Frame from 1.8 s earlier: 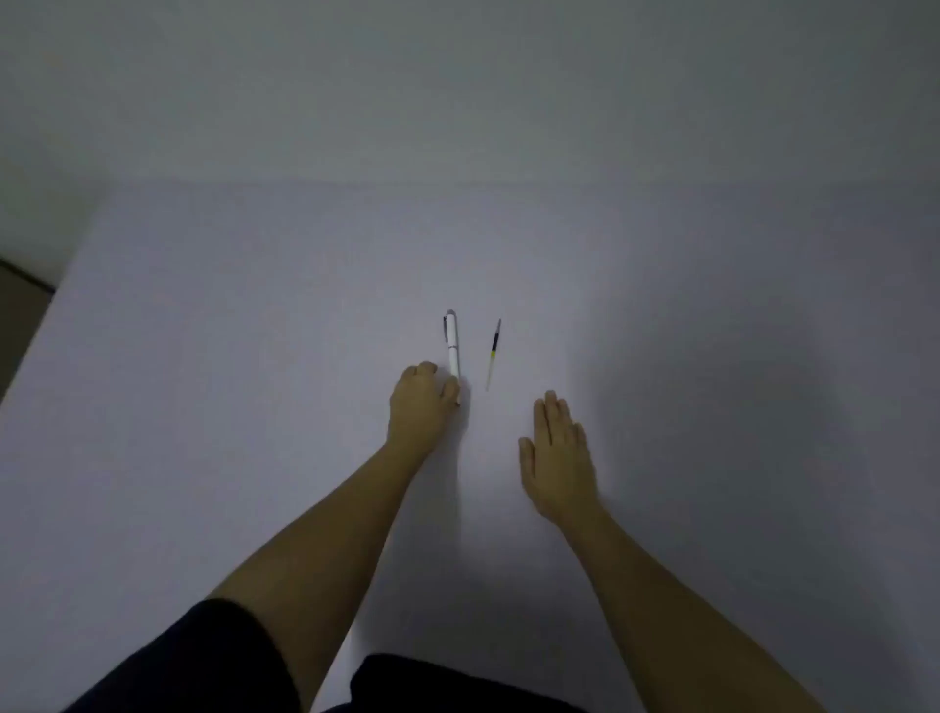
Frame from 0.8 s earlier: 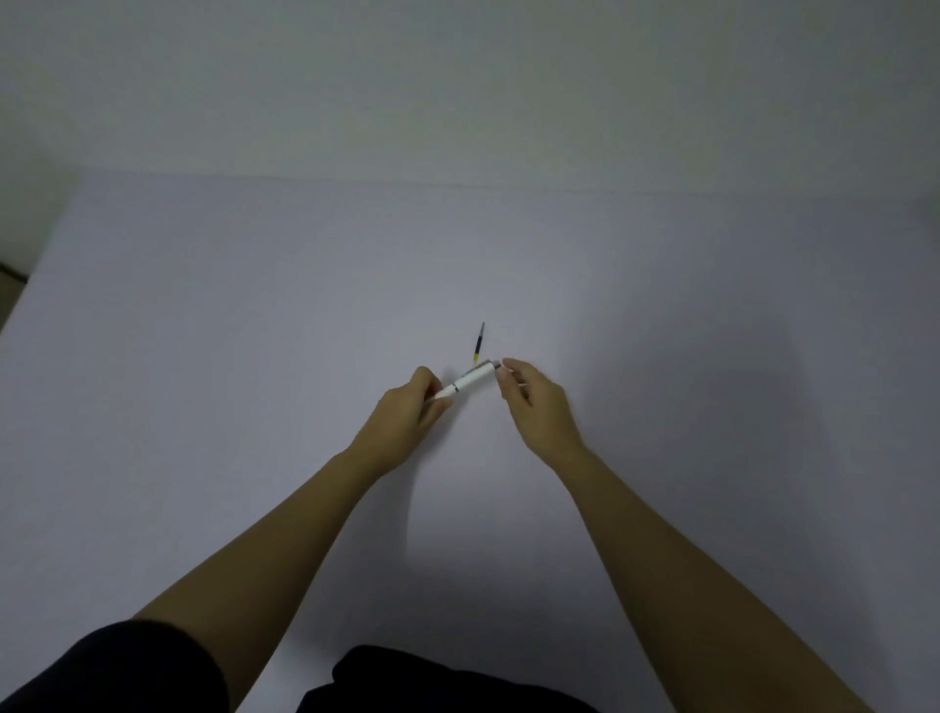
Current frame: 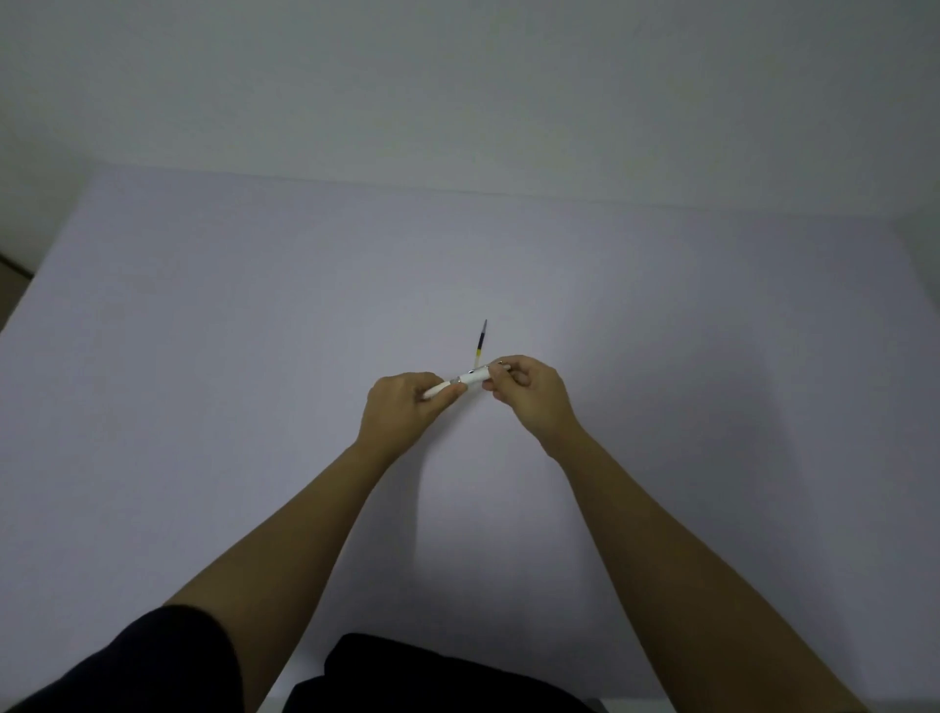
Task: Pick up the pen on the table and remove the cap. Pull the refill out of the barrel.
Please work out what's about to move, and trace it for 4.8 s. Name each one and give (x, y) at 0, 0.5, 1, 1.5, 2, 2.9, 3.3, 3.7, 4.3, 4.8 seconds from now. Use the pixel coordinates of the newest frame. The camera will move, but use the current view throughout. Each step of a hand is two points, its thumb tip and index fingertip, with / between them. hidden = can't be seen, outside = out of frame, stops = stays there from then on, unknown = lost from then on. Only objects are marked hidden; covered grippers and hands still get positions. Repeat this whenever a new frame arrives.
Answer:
white pen barrel: (438, 388) (414, 389) (416, 382) (449, 373) (454, 366) (452, 370) (451, 372) (447, 372) (435, 375) (439, 375)
white pen cap with clip: (482, 373) (515, 417) (509, 411) stops
silver pen tip section: hidden (441, 366) (442, 359) (476, 372) (486, 361) (489, 364) stops
left hand: (463, 384)/(445, 403) (434, 384)/(424, 404) (420, 382)/(418, 401) (451, 373)/(451, 374) (455, 366)/(460, 365) (454, 371)/(460, 368) (451, 373)/(456, 371) (449, 376)/(448, 375) (439, 379)/(442, 376) (439, 382)/(442, 374)
right hand: (494, 368)/(486, 371) (520, 402)/(527, 396) (516, 368)/(517, 367) (478, 367)/(477, 374) (481, 367)/(480, 364) (480, 375)/(477, 360) (477, 377)/(476, 362) (476, 373)/(473, 362) (484, 358)/(479, 358) (480, 353)/(485, 335)

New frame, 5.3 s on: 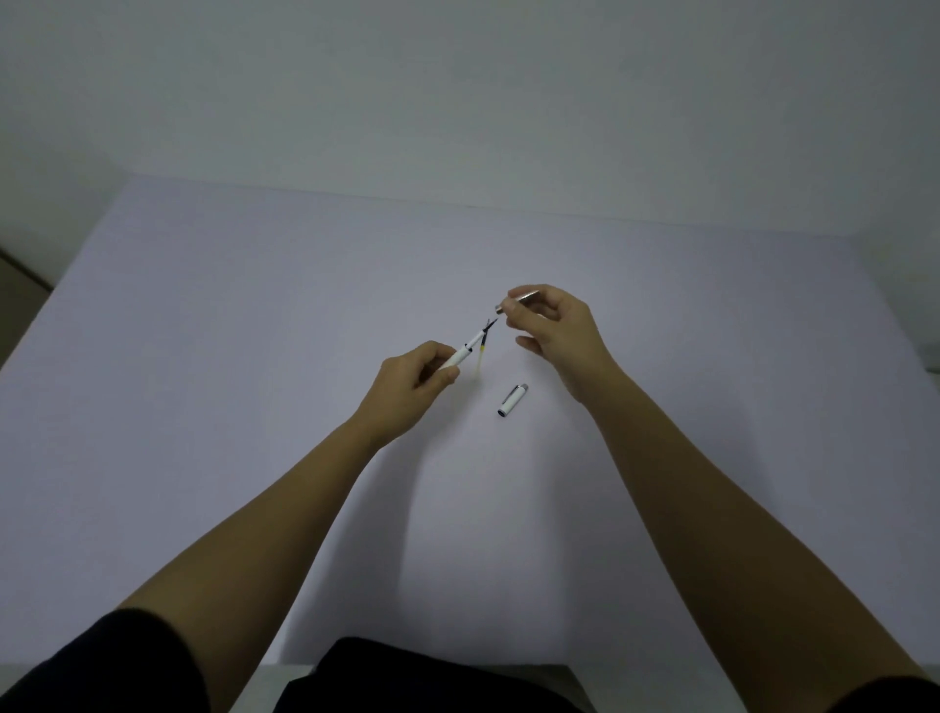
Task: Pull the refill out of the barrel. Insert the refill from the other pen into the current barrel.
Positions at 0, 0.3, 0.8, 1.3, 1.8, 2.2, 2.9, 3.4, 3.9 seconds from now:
white pen barrel: (454, 360) (453, 360) (443, 356) (461, 355) (447, 369) (436, 337) (425, 326) (419, 321) (444, 311)
silver pen tip section: (517, 301) (551, 324) (532, 410) stops
white refill with black tip: (476, 338) (468, 336) (456, 333) (476, 333) (507, 326) (501, 355) stops
clear refill with black and yellow band: (482, 347) (482, 347) (482, 347) (482, 347) (482, 347) (482, 347) (481, 344) (469, 298) (499, 268)
left hand: (456, 370)/(458, 368) (457, 369)/(457, 369) (445, 367)/(445, 364) (462, 363)/(463, 363) (448, 373)/(447, 377) (437, 342)/(435, 343) (428, 330)/(426, 330) (421, 323)/(423, 320) (444, 315)/(449, 307)
right hand: (507, 299)/(510, 295) (538, 328)/(541, 318) (522, 411)/(539, 412) (502, 343)/(498, 345) (523, 297)/(524, 298) (505, 328)/(516, 333) (484, 327)/(491, 327) (482, 283)/(483, 282) (520, 259)/(522, 251)

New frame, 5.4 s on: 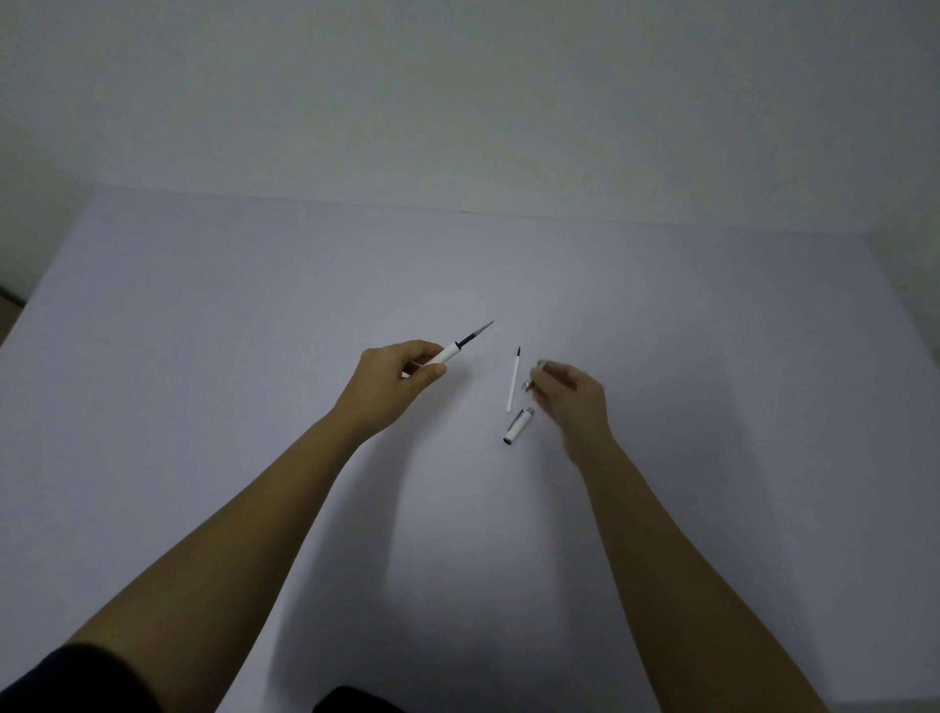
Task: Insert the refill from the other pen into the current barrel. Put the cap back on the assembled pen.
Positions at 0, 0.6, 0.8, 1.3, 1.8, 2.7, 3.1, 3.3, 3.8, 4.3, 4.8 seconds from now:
white pen barrel: (438, 359) (444, 369) (448, 370) (455, 373) (450, 376) (444, 383) (446, 381) (448, 379) (450, 387) (452, 383) (461, 380)
silver pen tip section: (533, 376) (518, 329) (516, 332) (496, 359) (493, 363) (496, 369) (496, 369) (499, 365) (501, 374) (506, 368) (514, 364)
clear refill with black and yellow band: (463, 341) (469, 355) (472, 359) hidden hidden hidden hidden hidden hidden hidden hidden
left hand: (440, 364)/(445, 356) (445, 376)/(452, 365) (447, 378)/(454, 368) (456, 379)/(465, 370) (451, 382)/(460, 367) (456, 392)/(456, 372) (459, 391)/(457, 374) (459, 388)/(457, 371) (462, 396)/(459, 379) (465, 393)/(466, 379) (462, 389)/(467, 375)
right hand: (534, 370)/(535, 366) (523, 327)/(525, 322) (521, 329)/(523, 324) (498, 354)/(500, 349) (495, 357)/(488, 359) (492, 363)/(488, 351) (492, 365)/(486, 361) (495, 363)/(488, 351) (498, 360)/(495, 370) (502, 356)/(494, 362) (506, 345)/(497, 348)

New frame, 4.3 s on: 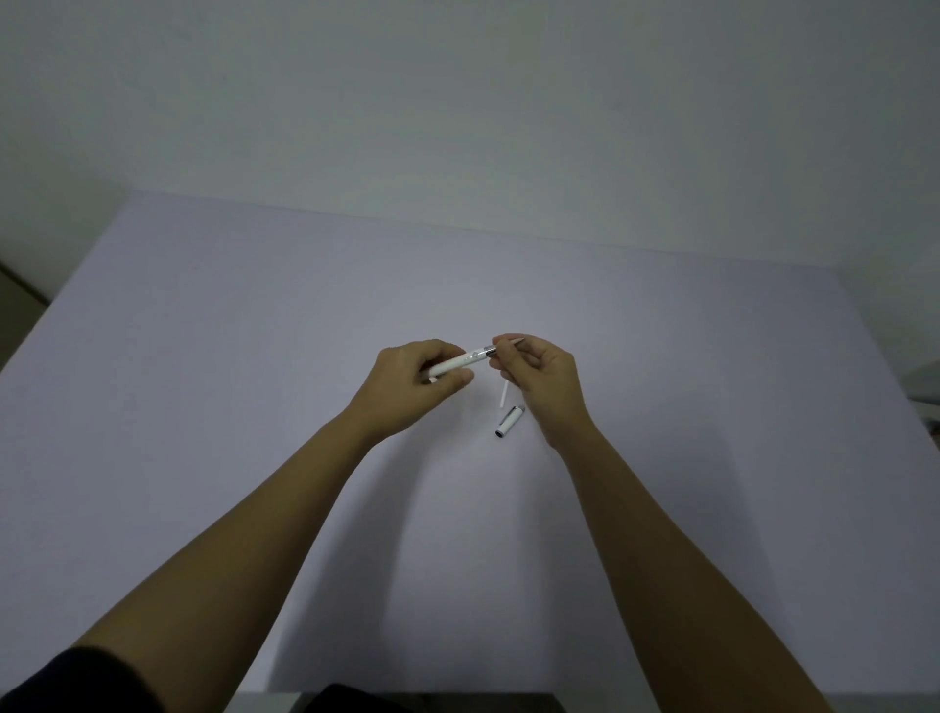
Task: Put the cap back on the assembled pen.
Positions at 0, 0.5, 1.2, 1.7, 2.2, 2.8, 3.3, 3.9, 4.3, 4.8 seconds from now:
white pen barrel: (454, 363) (462, 362) (459, 359) (463, 353) (459, 342) (435, 333) (436, 360) (433, 361) (439, 362) (461, 381)
white pen cap with clip: (510, 420) (510, 420) (510, 420) (510, 420) (510, 420) (510, 420) (518, 377) (510, 327) (488, 334) (486, 345)
silver pen tip section: (502, 347) (509, 343) (505, 338) (508, 334) (502, 318) (478, 309) (480, 339) (474, 341) hidden hidden
left hand: (465, 372)/(466, 362) (463, 368)/(467, 358) (459, 366)/(462, 355) (464, 359)/(463, 345) (459, 347)/(459, 335) (436, 338)/(438, 326) (440, 363)/(442, 354) (435, 363)/(436, 355) (443, 364)/(442, 356) (458, 386)/(448, 403)
right hand: (499, 341)/(492, 345) (503, 330)/(495, 332) (505, 330)/(500, 338) (504, 320)/(497, 339) (504, 313)/(492, 309) (507, 410)/(529, 420) (510, 375)/(512, 376) (507, 326)/(504, 324) (482, 334)/(478, 336) (499, 345)/(496, 345)

